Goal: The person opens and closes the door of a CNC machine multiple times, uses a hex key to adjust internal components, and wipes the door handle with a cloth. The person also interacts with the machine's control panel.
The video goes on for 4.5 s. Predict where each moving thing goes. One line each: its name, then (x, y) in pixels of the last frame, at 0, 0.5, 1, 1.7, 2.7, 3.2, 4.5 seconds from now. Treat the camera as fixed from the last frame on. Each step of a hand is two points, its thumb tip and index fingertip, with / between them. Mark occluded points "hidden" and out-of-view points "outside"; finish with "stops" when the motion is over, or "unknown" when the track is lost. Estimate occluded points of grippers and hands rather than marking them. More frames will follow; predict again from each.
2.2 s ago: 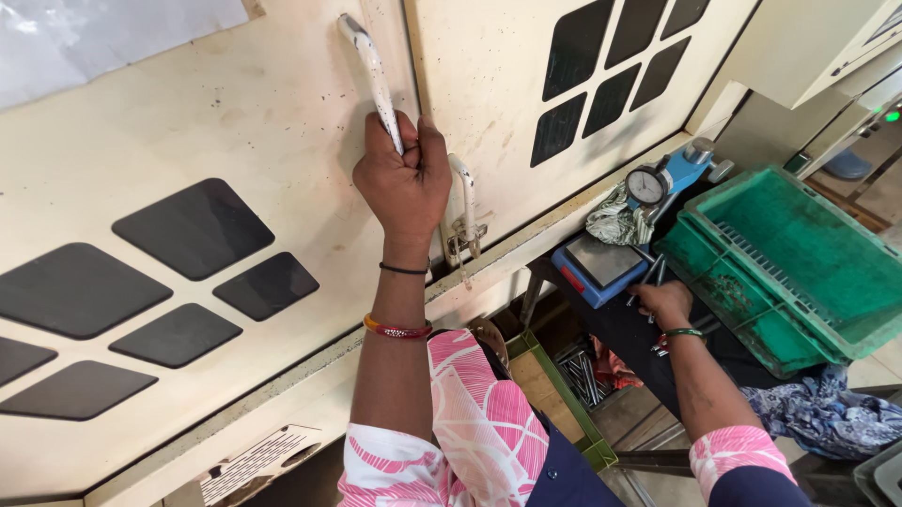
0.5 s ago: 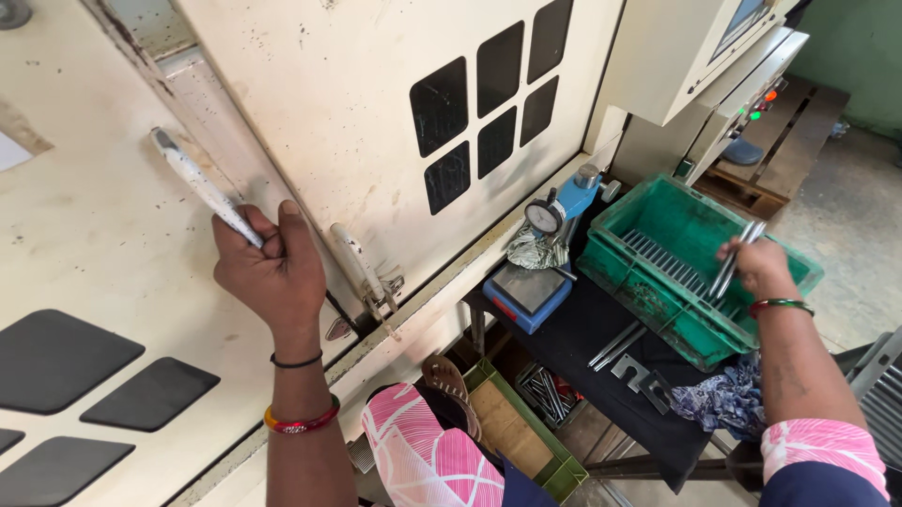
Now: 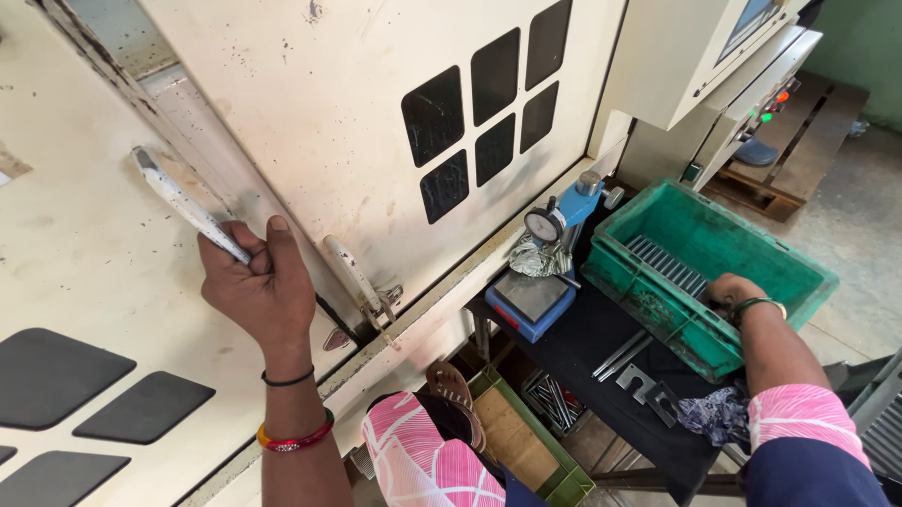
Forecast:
cream sliding CNC machine door with white handle: (85, 296) (85, 299) (88, 297) (66, 305) outside outside outside
single steel rod: (626, 358) (626, 358) (626, 358) (626, 358) (626, 358) (633, 377) (374, 243)
left hand: (274, 221)/(257, 243) (271, 220)/(254, 244) (274, 218)/(257, 242) (270, 218)/(256, 245) (268, 228)/(257, 256) (276, 230)/(265, 250) (286, 234)/(232, 212)
right hand: (691, 300)/(692, 309) (690, 297)/(698, 307) (689, 296)/(698, 311) (684, 252)/(703, 265) (620, 338)/(642, 367) (621, 321)/(630, 342) (329, 243)/(319, 251)

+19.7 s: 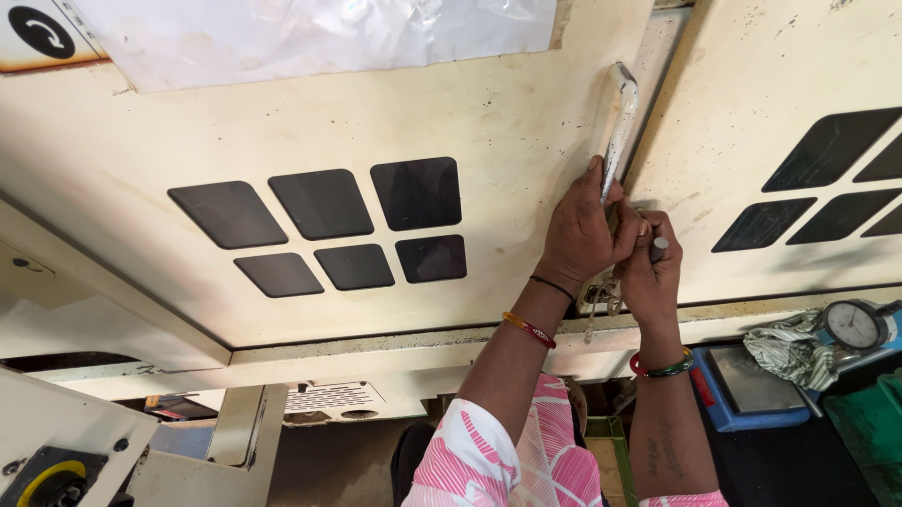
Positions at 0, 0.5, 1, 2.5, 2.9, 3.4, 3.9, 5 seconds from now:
cream sliding CNC machine door with white handle: (361, 155) (361, 155) (361, 156) (332, 159) (209, 176) (143, 152) (59, 149) (66, 157)
single steel rod: (658, 246) (658, 247) (660, 248) (661, 255) (519, 240) (417, 192) (370, 166) (370, 139)
single machined steel rod: hidden hidden hidden hidden hidden (324, 123) (296, 108) (288, 140)
left hand: (631, 207)/(596, 158) (628, 204)/(596, 158) (630, 204)/(596, 159) (592, 176)/(586, 171) (454, 208)/(456, 197) (310, 230)/(277, 210) (231, 234)/(193, 219) (237, 236)/(203, 223)
right hand: (644, 221)/(625, 224) (645, 221)/(624, 224) (644, 222)/(625, 226) (653, 230)/(645, 221) (555, 198)/(535, 213) (446, 174)/(434, 182) (353, 133)/(376, 148) (372, 142)/(401, 135)

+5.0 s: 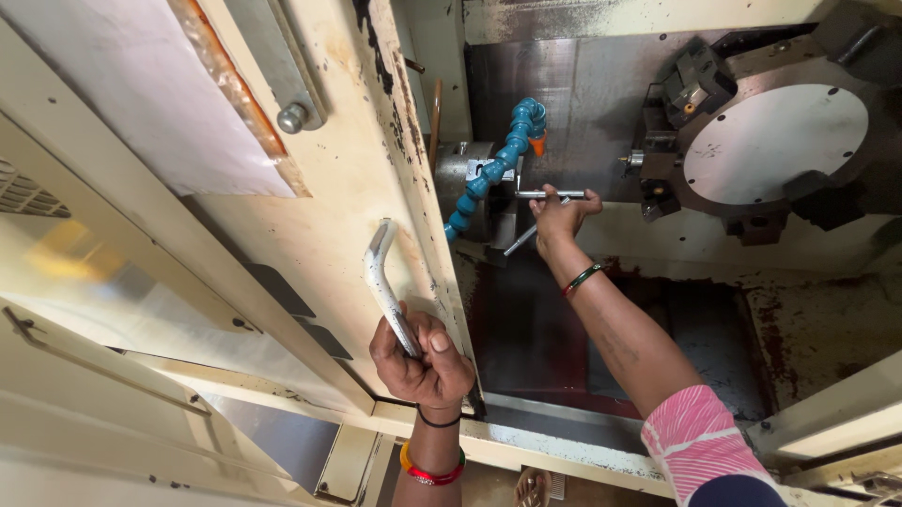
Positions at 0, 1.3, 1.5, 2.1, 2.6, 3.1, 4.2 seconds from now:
cream sliding CNC machine door with white handle: (289, 225) (285, 228) (288, 223) (316, 273) (359, 274) (404, 280) (599, 288)
single steel rod: (552, 194) (528, 196) (530, 195) (517, 259) hidden hidden hidden
single machined steel rod: (524, 238) (513, 267) (528, 280) outside hidden hidden outside
left hand: (433, 332)/(399, 309) (426, 330)/(392, 310) (429, 323)/(395, 304) (399, 316)/(417, 310) (491, 306)/(512, 309) (682, 336)/(676, 326) outside
right hand: (546, 193)/(580, 188) (521, 224)/(547, 197) (525, 222)/(547, 197) (455, 434)/(454, 425) outside outside outside

